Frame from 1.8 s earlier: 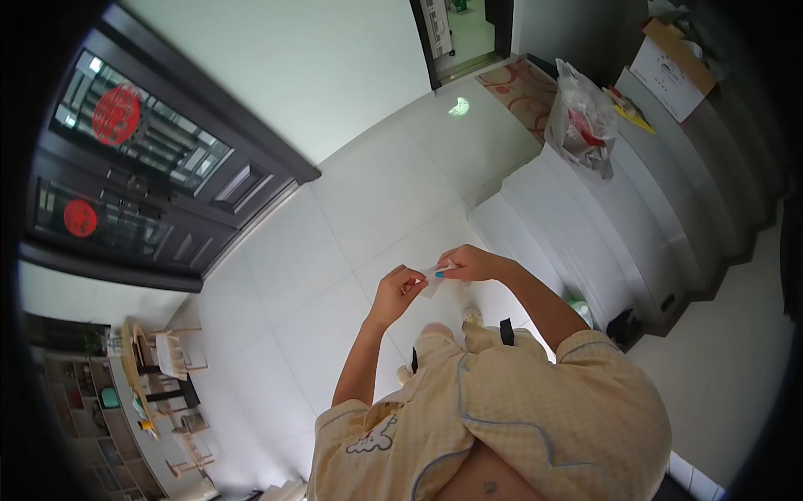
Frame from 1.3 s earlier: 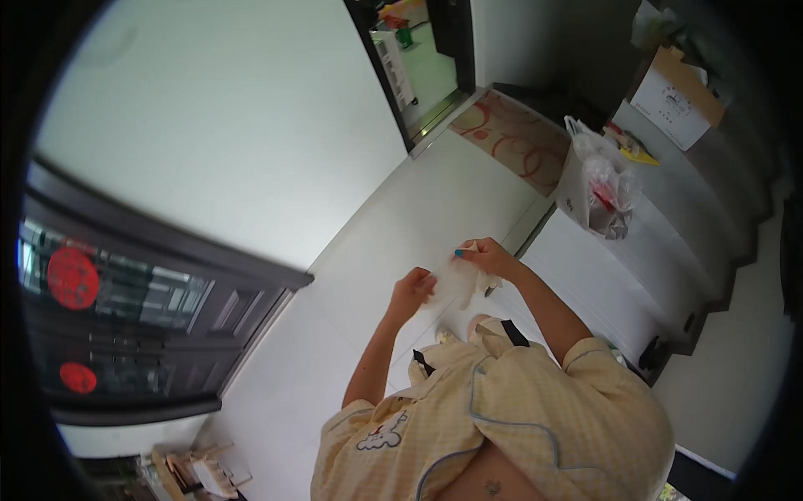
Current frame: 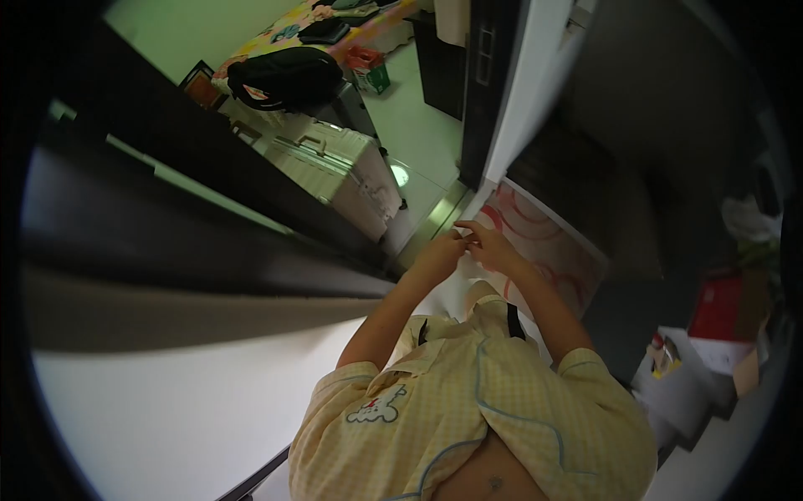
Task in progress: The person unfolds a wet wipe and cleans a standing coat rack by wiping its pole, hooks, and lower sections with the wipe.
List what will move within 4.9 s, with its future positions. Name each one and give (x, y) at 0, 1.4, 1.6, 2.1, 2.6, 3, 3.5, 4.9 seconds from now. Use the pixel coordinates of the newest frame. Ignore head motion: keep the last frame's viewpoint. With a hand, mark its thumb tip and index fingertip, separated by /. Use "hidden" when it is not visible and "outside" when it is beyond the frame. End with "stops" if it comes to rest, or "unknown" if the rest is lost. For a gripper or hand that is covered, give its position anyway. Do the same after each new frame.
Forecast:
white wet wipe: hidden (374, 20) (362, 16) (357, 1) outside outside outside outside
left hand: (458, 254)/(462, 251) (364, 18)/(364, 21) (364, 10)/(364, 12) outside outside outside outside outside
right hand: (467, 247)/(457, 225) (386, 18)/(380, 16) (377, 10)/(371, 9) outside/(364, 1) outside outside outside outside

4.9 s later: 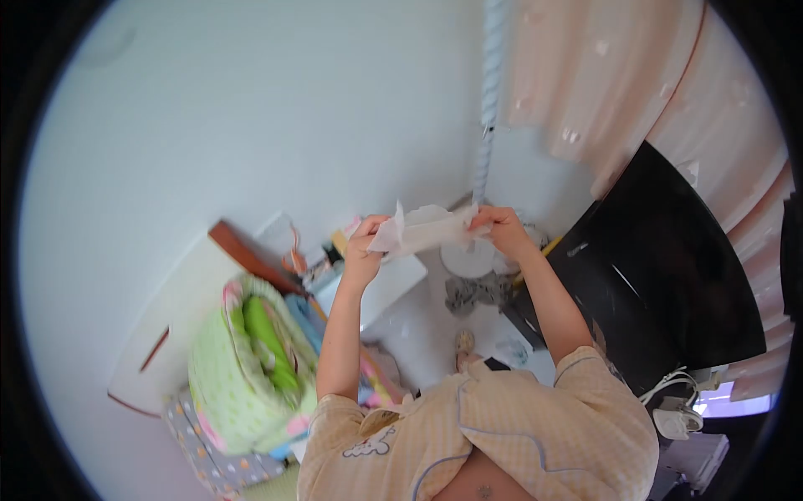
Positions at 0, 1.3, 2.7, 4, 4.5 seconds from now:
white wet wipe: (424, 229) outside (500, 98) (492, 79) (501, 106)
left hand: (386, 243)/(398, 237) outside (503, 79)/(486, 66) (502, 50)/(497, 38) (502, 105)/(488, 91)
right hand: (477, 233)/(467, 225) outside (486, 127)/(490, 122) (487, 110)/(492, 103) (494, 117)/(491, 113)

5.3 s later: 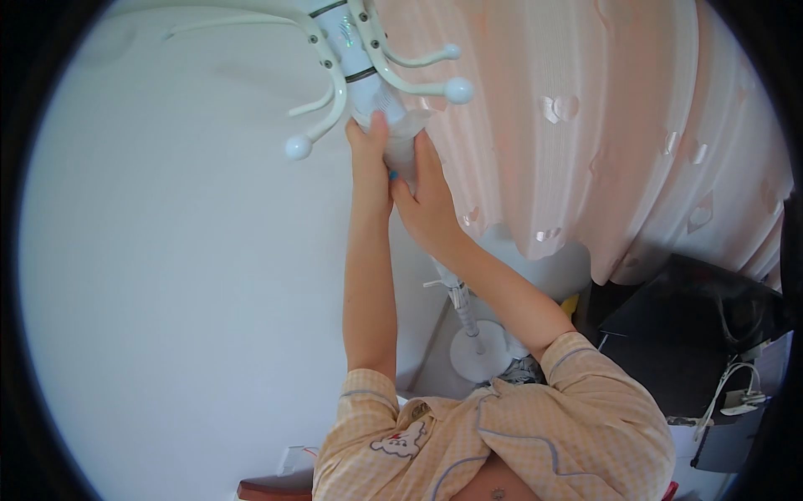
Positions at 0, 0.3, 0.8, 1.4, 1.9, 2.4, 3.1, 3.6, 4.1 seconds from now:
white wet wipe: (401, 140) (339, 152) (346, 98) (415, 247) (429, 268) (359, 162) (381, 193) (422, 265) (423, 258)
left hand: (372, 111)/(373, 112) (348, 182)/(363, 161) (393, 208)/(411, 202) (361, 211)/(382, 190) (420, 195)/(406, 181) (367, 226)/(399, 200) (356, 238)/(386, 209) (394, 265)/(405, 262) (400, 264)/(391, 257)
right hand: (398, 177)/(422, 127) (331, 167)/(369, 127) (324, 112)/(356, 75) (417, 261)/(431, 229) (427, 278)/(441, 247) (347, 146)/(360, 115) (374, 194)/(385, 171) (423, 273)/(441, 246) (421, 267)/(421, 234)

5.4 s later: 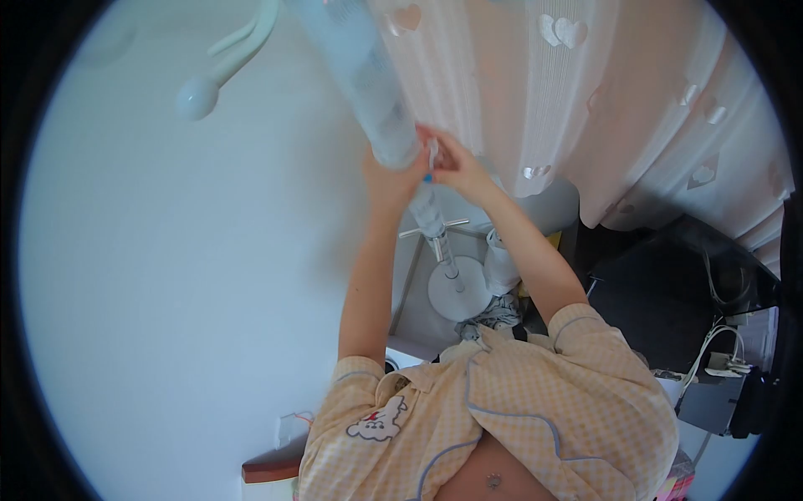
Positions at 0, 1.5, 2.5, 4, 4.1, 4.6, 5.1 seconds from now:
white wet wipe: (430, 153) (380, 262) (268, 88) (138, 144) (124, 132) hidden hidden
left hand: (426, 149)/(405, 131) (340, 272)/(329, 259) (266, 32)/(274, 41) (131, 134)/(133, 113) (121, 109)/(118, 92) unknown
right hand: (425, 176)/(417, 129) (433, 238)/(420, 210) outside (306, 7)/outside (307, 10)/outside (327, 5)/outside (333, 3)/outside

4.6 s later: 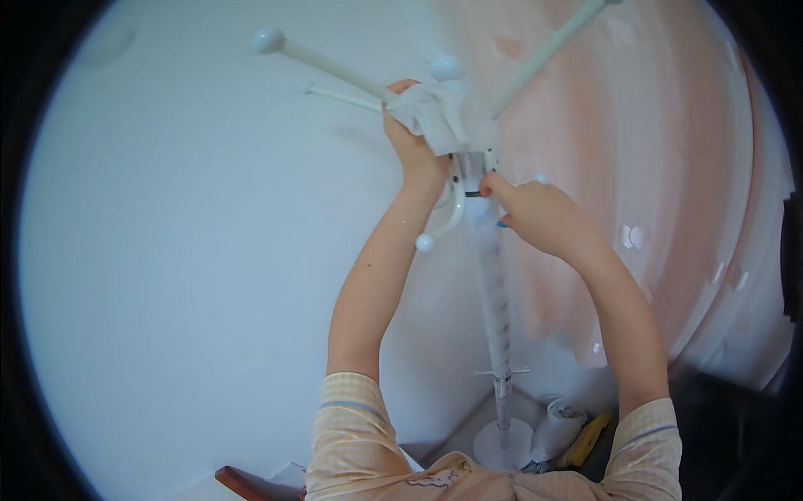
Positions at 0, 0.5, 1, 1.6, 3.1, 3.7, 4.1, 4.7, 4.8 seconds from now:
white wet wipe: (433, 115) (319, 31) (322, 71) (472, 118) (453, 122) (295, 69) (412, 144) (341, 211) (337, 234)
left hand: (424, 93)/(414, 82) (280, 30)/(277, 20) (343, 38)/(337, 39) (462, 98)/(427, 92) (435, 102)/(418, 94) (306, 30)/(301, 33) (398, 103)/(421, 116) (335, 174)/(335, 163) (352, 202)/(357, 199)
right hand: (505, 216)/(493, 194) (509, 218)/(494, 199) (517, 212)/(503, 197) (518, 214)/(512, 202) (515, 217)/(510, 203) (513, 210)/(507, 202) (514, 216)/(508, 205) (512, 206)/(512, 197) (530, 204)/(528, 185)

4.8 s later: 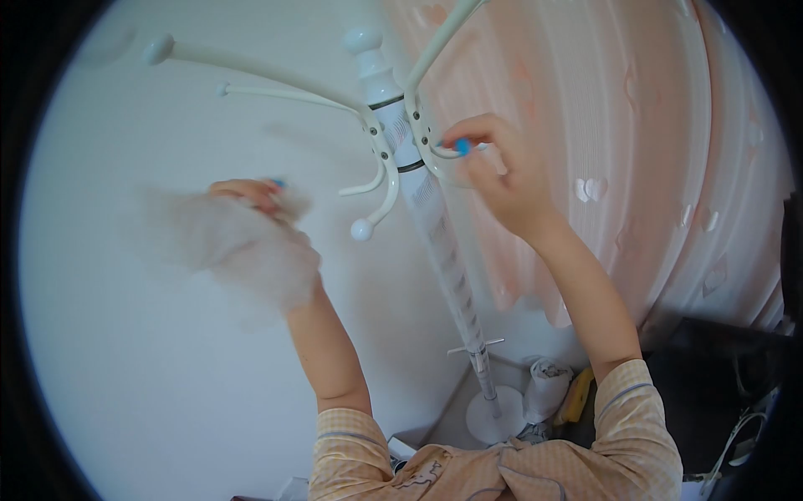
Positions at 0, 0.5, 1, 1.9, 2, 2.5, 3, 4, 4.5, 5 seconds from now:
white wet wipe: (236, 244) (513, 269) (488, 223) (484, 235) (486, 217) (453, 209) (561, 186) outside outside (419, 104)
left hand: (246, 205)/(251, 200) (490, 275)/(462, 259) (453, 180)/(435, 168) (455, 218)/(407, 198) (454, 217)/(409, 196) (450, 223)/(409, 200) (448, 216)/(406, 202) (447, 217)/(406, 201) (452, 222)/(413, 201) (453, 223)/(414, 203)
right hand: (455, 167)/(449, 146) (528, 255)/(520, 239) (492, 128)/(510, 121) (440, 198)/(465, 201) (427, 184)/(455, 206) (445, 183)/(475, 182) (554, 154)/(535, 158) outside outside (401, 27)/(409, 54)

